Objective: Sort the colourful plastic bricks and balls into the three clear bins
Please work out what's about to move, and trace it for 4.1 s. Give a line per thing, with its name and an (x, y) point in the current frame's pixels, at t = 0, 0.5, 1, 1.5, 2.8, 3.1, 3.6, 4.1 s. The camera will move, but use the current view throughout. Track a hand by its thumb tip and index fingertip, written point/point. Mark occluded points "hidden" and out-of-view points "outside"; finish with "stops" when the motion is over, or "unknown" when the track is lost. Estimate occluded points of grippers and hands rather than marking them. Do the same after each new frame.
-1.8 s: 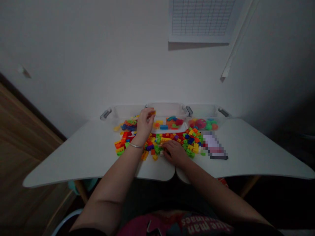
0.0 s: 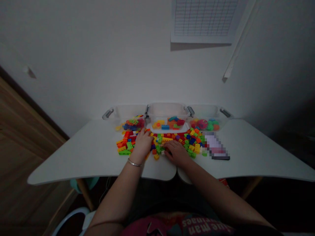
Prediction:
small yellow plastic piece: hidden hidden hidden hidden (153, 126) (137, 116) hidden hidden
left hand: (151, 139)/(154, 140) (152, 139)/(154, 139) (155, 137)/(155, 139) (155, 136)/(156, 138) (153, 127)/(152, 124) (140, 117)/(140, 112) (137, 121)/(135, 115) (142, 126)/(143, 120)

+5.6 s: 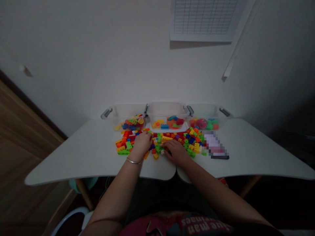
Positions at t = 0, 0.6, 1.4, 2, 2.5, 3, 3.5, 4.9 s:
left hand: (151, 139)/(152, 139) (146, 118)/(144, 118) (137, 119)/(137, 117) (150, 133)/(147, 126) (151, 135)/(149, 133) (149, 137)/(149, 134) stops
right hand: (165, 150)/(162, 147) (165, 150)/(162, 147) (166, 150)/(162, 147) (165, 150)/(162, 146) (164, 150)/(161, 146) (162, 142)/(161, 141) (155, 139)/(158, 138) (157, 137)/(156, 137)

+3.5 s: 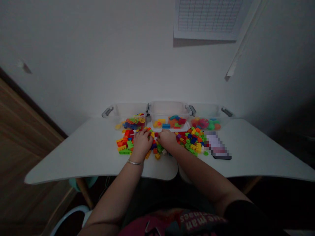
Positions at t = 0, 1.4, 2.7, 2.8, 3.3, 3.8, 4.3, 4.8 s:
dark blue plastic brick: hidden hidden (194, 140) (194, 140) (194, 140) (194, 140) (193, 140) (192, 130)
right hand: (157, 138)/(160, 137) (159, 136)/(158, 136) (205, 114)/(204, 112) (207, 113)/(205, 112) (201, 117)/(200, 117) (198, 130)/(193, 127) (196, 141)/(190, 138) (190, 133)/(193, 128)

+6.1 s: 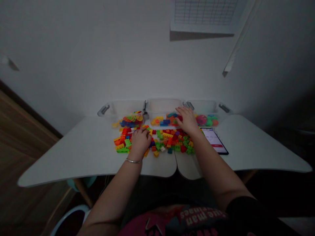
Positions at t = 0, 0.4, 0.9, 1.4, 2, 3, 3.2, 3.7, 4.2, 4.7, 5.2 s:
small dark red plastic piece: hidden hidden hidden hidden hidden (147, 125) (126, 115) hidden hidden hidden hidden
left hand: (149, 135)/(149, 133) (149, 135)/(149, 133) (149, 135)/(150, 133) (150, 132)/(151, 132) (156, 132)/(158, 129) (149, 127)/(150, 125) (126, 116)/(128, 114) (136, 120)/(132, 111) (137, 124)/(131, 111) (150, 135)/(148, 134) (152, 135)/(152, 135)
right hand: (176, 118)/(175, 109) (183, 120)/(181, 118) (186, 138)/(185, 137) (173, 140)/(171, 135) (172, 142)/(171, 140) (174, 142)/(172, 141) stops

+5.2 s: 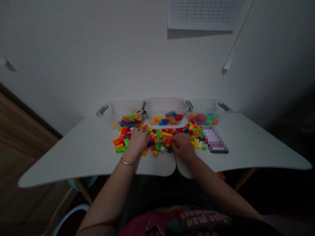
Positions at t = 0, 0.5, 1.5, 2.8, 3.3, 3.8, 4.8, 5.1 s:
left hand: (151, 135)/(151, 134) (150, 134)/(147, 136) (151, 136)/(149, 133) (130, 113)/(132, 110) (134, 118)/(134, 111) (134, 133)/(133, 130) (151, 137)/(152, 136) (147, 137)/(149, 133)

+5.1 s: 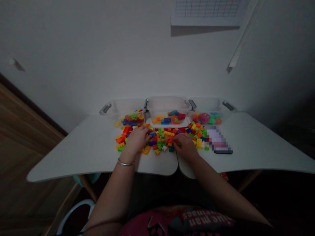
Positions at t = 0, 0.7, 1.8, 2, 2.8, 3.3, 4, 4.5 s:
small red plastic piece: hidden hidden (140, 131) (142, 124) hidden hidden hidden hidden
left hand: (150, 136)/(151, 131) (137, 138)/(136, 139) (140, 133)/(139, 134) (140, 125)/(140, 124) (138, 117)/(135, 113) (146, 124)/(147, 118) (166, 146)/(169, 139) (166, 145)/(169, 139)
right hand: (174, 142)/(172, 142) (175, 142)/(173, 142) (175, 142)/(172, 143) (175, 142)/(172, 143) (175, 142)/(172, 142) (175, 141)/(173, 141) (177, 141)/(174, 140) (176, 148)/(174, 145)

